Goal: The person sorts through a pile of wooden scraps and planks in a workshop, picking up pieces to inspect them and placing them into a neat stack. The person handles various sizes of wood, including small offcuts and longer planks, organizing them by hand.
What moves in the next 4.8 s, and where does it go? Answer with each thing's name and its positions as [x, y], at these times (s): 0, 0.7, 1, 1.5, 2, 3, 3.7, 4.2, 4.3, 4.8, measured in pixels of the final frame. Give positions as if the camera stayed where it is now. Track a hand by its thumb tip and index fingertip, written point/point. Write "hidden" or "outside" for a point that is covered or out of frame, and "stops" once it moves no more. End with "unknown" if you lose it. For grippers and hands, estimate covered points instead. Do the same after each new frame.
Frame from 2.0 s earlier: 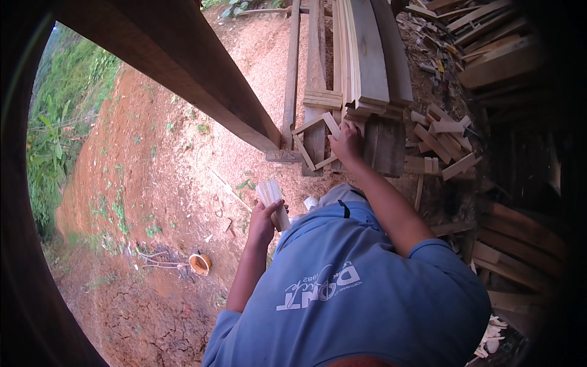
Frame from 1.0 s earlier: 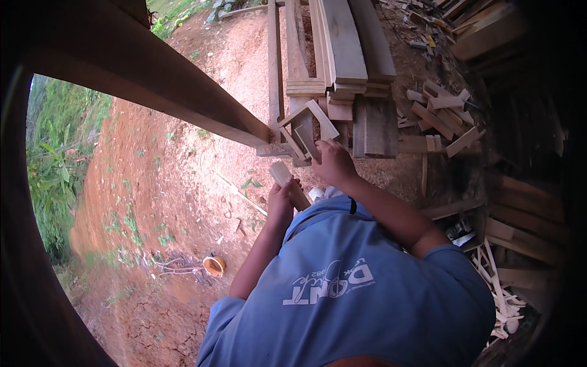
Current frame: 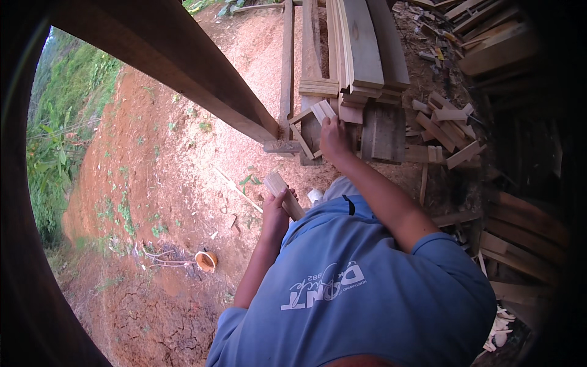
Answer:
short tan wooden slat: hidden hidden hidden [299, 168] [307, 123] [310, 121] [310, 119] [315, 127] [310, 127] [310, 127]
bunch of pale wooden slats: [284, 195] [284, 194] [283, 191] [289, 186] [285, 192] [284, 197] [282, 198] [281, 199] [284, 195] [296, 186]
left hand: [284, 189]/[288, 189] [284, 189]/[288, 188] [283, 185]/[288, 185] [284, 177]/[293, 176] [278, 185]/[288, 183] [277, 191]/[286, 188] [275, 192]/[284, 189] [274, 192]/[284, 188] [276, 189]/[286, 185] [288, 173]/[300, 169]
right hand: [327, 134]/[327, 124] [326, 134]/[326, 125] [297, 187]/[299, 171] [306, 185]/[309, 174] [318, 137]/[317, 125] [320, 135]/[320, 126] [318, 131]/[318, 117] [305, 154]/[308, 135] [299, 180]/[303, 163] [309, 198]/[311, 186]

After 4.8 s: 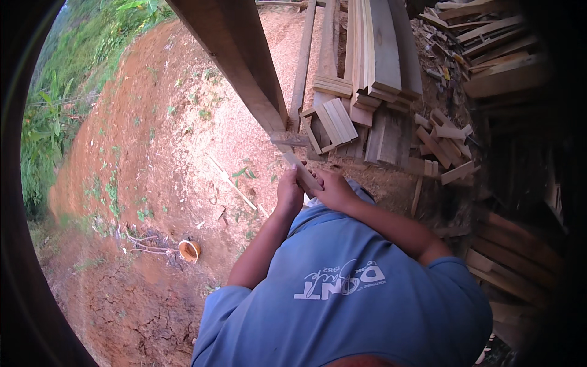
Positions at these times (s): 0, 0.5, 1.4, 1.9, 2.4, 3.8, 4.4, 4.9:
short pale wooden slat: [304, 172] [312, 127] [314, 120] [314, 120] [318, 128] stops
bunch of pale wooden slats: [299, 180] [291, 182] [280, 189] [279, 190] [280, 187] [306, 156] [302, 137] [303, 135]
left hand: [293, 165]/[305, 163] [284, 173]/[297, 172] [270, 181]/[283, 178] [270, 181]/[283, 178] [275, 180]/[284, 175] [306, 152]/[308, 151] [299, 133]/[300, 132] [299, 131]/[299, 130]
right hand: [311, 192]/[315, 181] [322, 144]/[323, 127] [314, 139]/[311, 126] [315, 140]/[312, 126] [333, 136]/[330, 125] [375, 150]/[374, 145] [390, 155]/[389, 150] [390, 154]/[389, 150]

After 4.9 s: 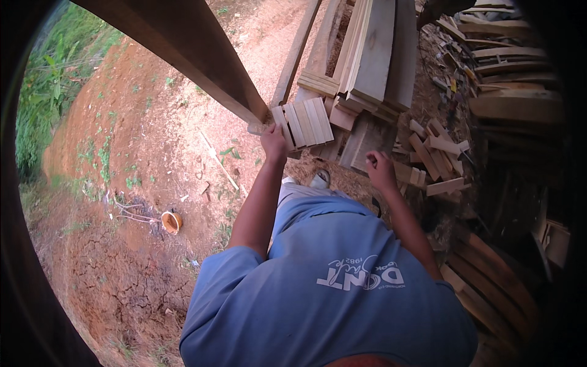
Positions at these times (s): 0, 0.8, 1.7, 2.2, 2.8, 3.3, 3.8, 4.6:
right hand: [369, 161]/[369, 156] [368, 160]/[369, 156] [332, 127]/[334, 120] [325, 131]/[328, 119] [327, 133]/[329, 118] [328, 133]/[329, 118] stops

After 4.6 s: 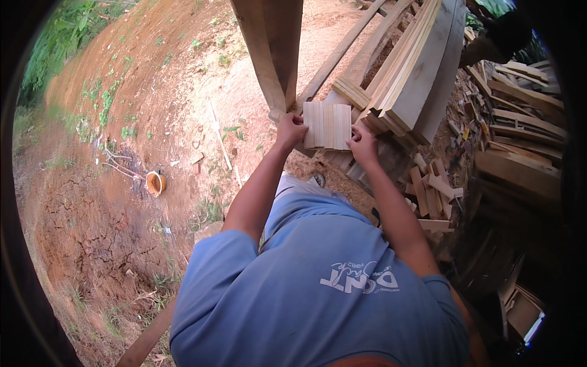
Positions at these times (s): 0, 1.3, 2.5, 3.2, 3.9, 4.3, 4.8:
bunch of pale wooden slats: [309, 124] [294, 121] [310, 124] stops
left hand: [307, 127]/[302, 123] [293, 121]/[288, 118] [243, 160]/[299, 139] [286, 139]/[317, 137] [320, 114]/[278, 58] unknown
right hand: [347, 142]/[351, 127] [346, 150]/[352, 139] [279, 242]/[262, 232] [299, 252]/[272, 211] [386, 157]/[344, 148] [378, 211]/[374, 210] [323, 269]/[317, 277]

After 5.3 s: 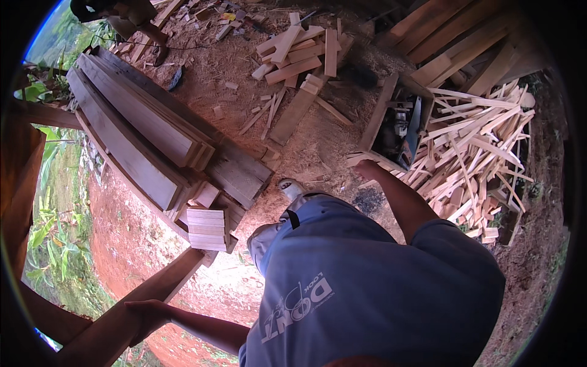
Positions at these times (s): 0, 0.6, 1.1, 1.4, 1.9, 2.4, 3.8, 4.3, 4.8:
right hand: [352, 169]/[357, 173] [349, 168]/[354, 172] [350, 169]/[354, 170] [353, 171]/[357, 174] [360, 191]/[365, 193] [359, 198]/[365, 204] [382, 206]/[385, 211] [369, 151]/[371, 157] [385, 122]/[387, 128]

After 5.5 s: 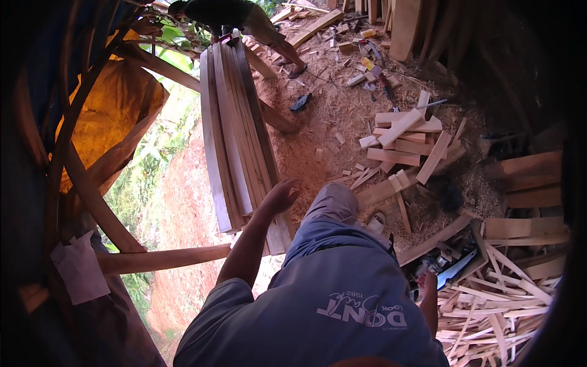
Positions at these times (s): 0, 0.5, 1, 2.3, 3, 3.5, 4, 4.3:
square wooden block: [393, 81] [393, 81] [393, 81] [389, 79] [382, 62] [374, 44] [354, 27] [351, 27]
left hand: [301, 193]/[301, 180] [301, 203]/[299, 206] [313, 143]/[311, 148] unknown
right hand: [426, 269]/[423, 272] [438, 246]/[436, 250] [421, 191]/[422, 199] [399, 88]/[407, 87] [399, 83]/[397, 78] [394, 70]/[397, 72] [377, 62]/[384, 62] [376, 63]/[383, 63]

